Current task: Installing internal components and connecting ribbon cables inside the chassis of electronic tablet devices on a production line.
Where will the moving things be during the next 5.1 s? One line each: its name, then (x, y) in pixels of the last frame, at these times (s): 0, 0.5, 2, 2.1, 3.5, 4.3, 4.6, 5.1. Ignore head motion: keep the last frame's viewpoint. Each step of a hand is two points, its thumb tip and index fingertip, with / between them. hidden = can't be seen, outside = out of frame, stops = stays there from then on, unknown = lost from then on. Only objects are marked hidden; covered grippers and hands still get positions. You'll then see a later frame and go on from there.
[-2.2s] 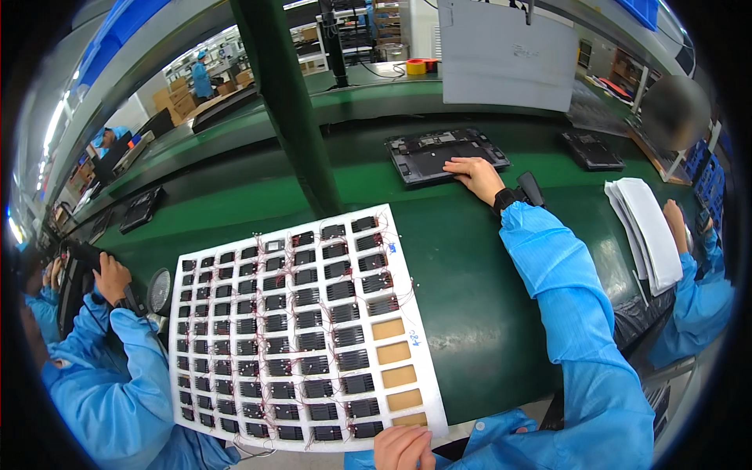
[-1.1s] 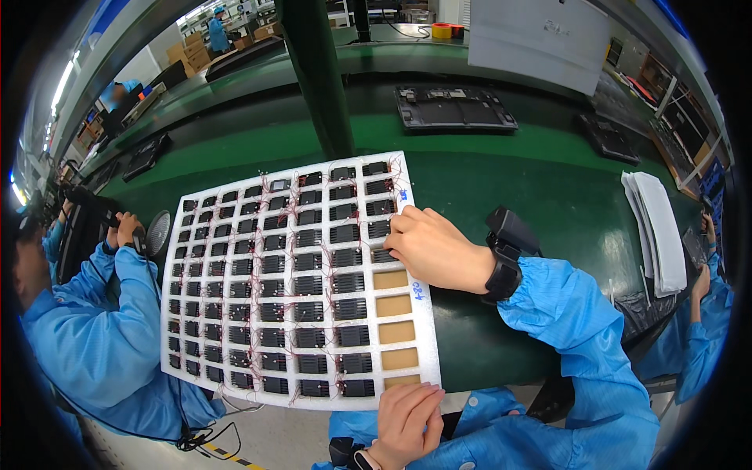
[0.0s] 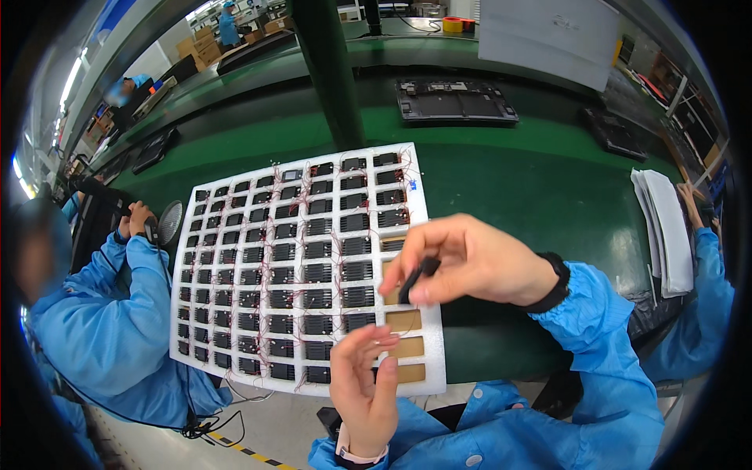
small black wired speaker module: (416, 278) (433, 325) hidden hidden hidden hidden hidden hidden
dark tablet chassis: (616, 134) (616, 134) (616, 134) (616, 134) (600, 125) (594, 124) (596, 125) (589, 124)
left hand: (386, 355)/(374, 327) (389, 350)/(389, 338) (493, 364)/(497, 340) (493, 365)/(498, 341) (499, 374)/(511, 353) (503, 381)/(512, 356) (504, 381)/(513, 357) unknown
right hand: (415, 304)/(406, 281) (431, 336)/(407, 315) (453, 412)/(441, 396) (452, 414)/(440, 394) (576, 146)/(586, 136) (569, 141)/(578, 125) (572, 147)/(563, 131) (565, 140)/(563, 138)

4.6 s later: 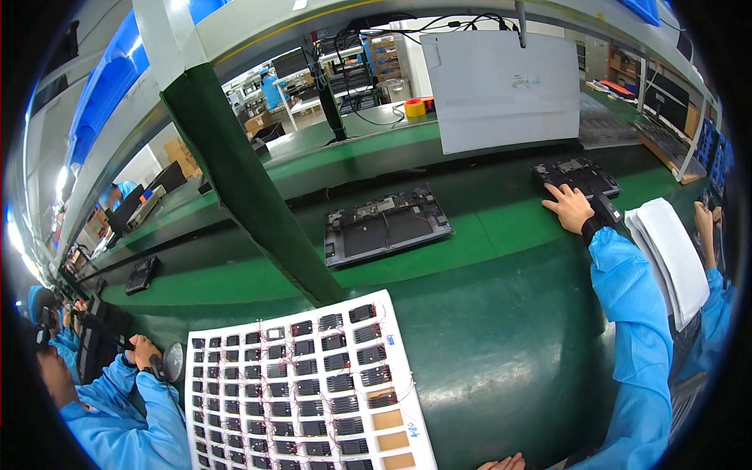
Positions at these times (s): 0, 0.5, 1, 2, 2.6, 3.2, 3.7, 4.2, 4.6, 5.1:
dark tablet chassis: (577, 180) (570, 178) (564, 160) (537, 403) (514, 424) stops
circuit board with silver shield: hidden hidden hidden (552, 365) (543, 378) (539, 384) (537, 411) (536, 426) stops
right hand: (558, 210)/(545, 198) (549, 204)/(546, 202) (584, 173)/(575, 150) outside (529, 461)/(524, 442) (553, 390)/(547, 371) (549, 412)/(534, 396) (548, 427)/(535, 416) (548, 427)/(537, 415) (547, 424)/(541, 413)

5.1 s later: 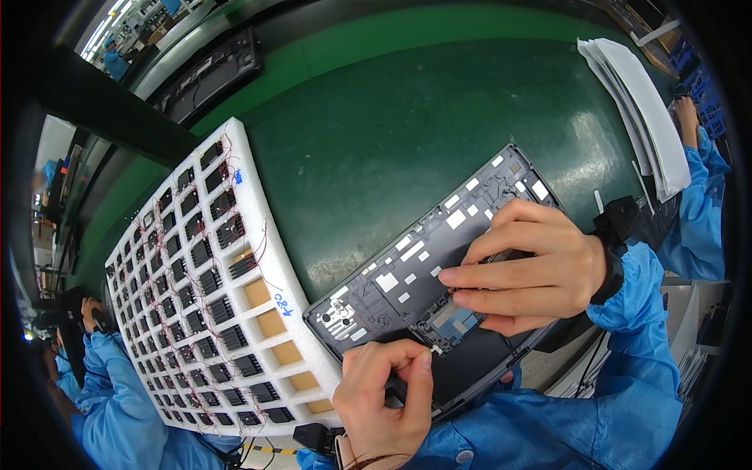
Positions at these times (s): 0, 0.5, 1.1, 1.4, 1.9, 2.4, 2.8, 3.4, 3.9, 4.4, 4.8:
small black wired speaker module: hidden hidden hidden hidden hidden (396, 345) (398, 353) (411, 282) (410, 276) (411, 284) (410, 283)
circuit board with silver shield: (468, 305) (466, 303) (466, 302) (467, 302) (465, 299) (473, 275) (476, 296) (473, 265) (470, 285) stops
left hand: (417, 353)/(414, 349) (415, 348)/(413, 345) (421, 349)/(418, 346) (424, 352)/(420, 347) (422, 343)/(420, 340) (330, 351)/(319, 333) (367, 307)/(349, 319) (392, 356)/(390, 347) (424, 348)/(424, 343) (423, 346)/(420, 345) (420, 342)/(417, 343)
right hand: (485, 302)/(468, 284) (482, 305)/(467, 279) (484, 304)/(469, 277) (484, 306)/(468, 282) (484, 301)/(469, 281) (495, 285)/(470, 262) (497, 300)/(473, 282) (490, 282)/(470, 250) (494, 291)/(472, 268) (489, 302)/(470, 273) (488, 299)/(472, 270)

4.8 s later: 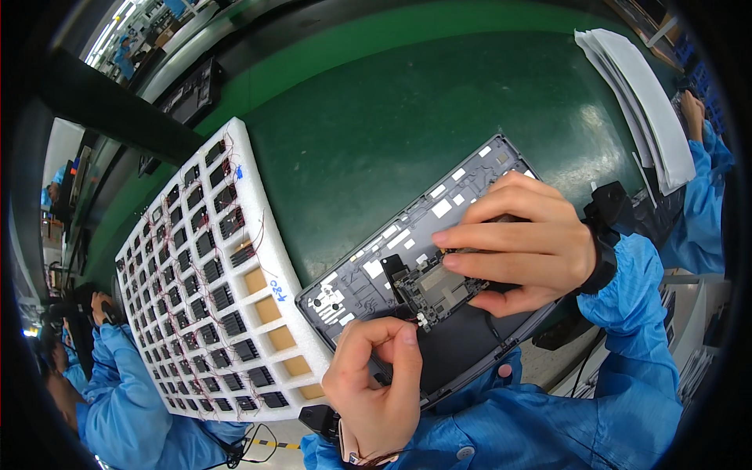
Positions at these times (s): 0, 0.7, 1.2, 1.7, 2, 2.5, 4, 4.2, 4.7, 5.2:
small black wired speaker module: (394, 270) (394, 271) (394, 272) (394, 271) (396, 270) (394, 271) (397, 272) (401, 294) hidden hidden
circuit board with silver shield: (454, 277) (454, 279) (454, 282) (453, 282) (454, 281) (453, 282) (458, 282) (459, 286) (438, 254) (421, 252)
left hand: (406, 329)/(402, 330) (408, 330)/(405, 330) (411, 337)/(407, 334) (411, 335)/(406, 333) (413, 332)/(409, 331) (414, 330)/(408, 332) (374, 348)/(361, 309) (385, 329)/(371, 269) (359, 331)/(340, 291) (363, 323)/(363, 297)
right hand: (473, 288)/(452, 258) (473, 286)/(455, 253) (473, 286)/(454, 259) (474, 288)/(452, 258) (474, 288)/(453, 259) (474, 287)/(454, 261) (478, 293)/(461, 274) (480, 292)/(459, 279) (458, 276)/(428, 257) (438, 275)/(406, 254)

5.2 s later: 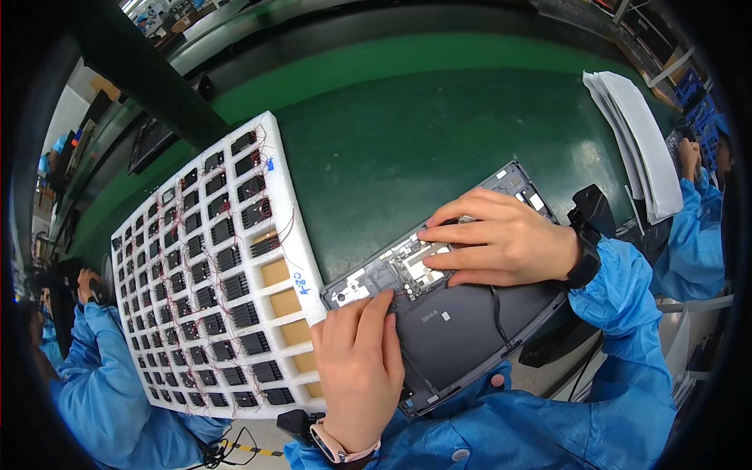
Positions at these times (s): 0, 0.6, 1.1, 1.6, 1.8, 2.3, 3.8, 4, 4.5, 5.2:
left hand: (384, 319)/(387, 294) (394, 327)/(409, 289) (396, 331)/(409, 290) (431, 328)/(437, 281) (432, 328)/(437, 282) (422, 331)/(439, 281) (447, 328)/(435, 275) (448, 328)/(435, 275) (449, 327)/(435, 274) (422, 325)/(430, 289)
right hand: (454, 279)/(430, 256) (452, 285)/(429, 267) (473, 261)/(456, 236) (510, 238)/(486, 214) (508, 236)/(487, 211) (520, 235)/(520, 223) (496, 222)/(488, 206) (494, 228)/(481, 211) (496, 218)/(506, 207) (501, 225)/(503, 211)

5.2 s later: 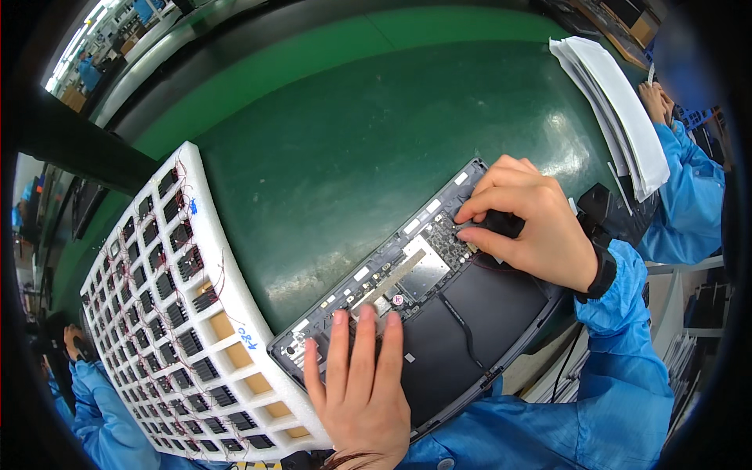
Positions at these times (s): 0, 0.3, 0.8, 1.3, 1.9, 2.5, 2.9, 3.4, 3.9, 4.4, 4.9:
dark tablet chassis: (422, 305) (422, 305) (422, 305) (422, 305) (422, 305) (422, 305) (422, 305) (422, 305) (419, 293) (405, 312) (408, 305)
left hand: (388, 360)/(392, 319) (395, 361)/(406, 320) (396, 359)/(406, 318) (389, 360)/(402, 318) (391, 358)/(410, 308) (380, 377)/(371, 343) (391, 382)/(389, 349) (401, 371)/(389, 339) (422, 388)/(402, 348) (380, 443)/(384, 427) (371, 440)/(373, 427)
right hand: (467, 237)/(468, 221) (468, 241)/(469, 231) (469, 232)/(463, 216) (472, 243)/(461, 233) (463, 274)/(437, 250) (472, 248)/(450, 230) (476, 238)/(464, 228) (495, 236)/(478, 215) (491, 310)/(473, 254) (452, 298)/(450, 218) (451, 269)/(443, 202)

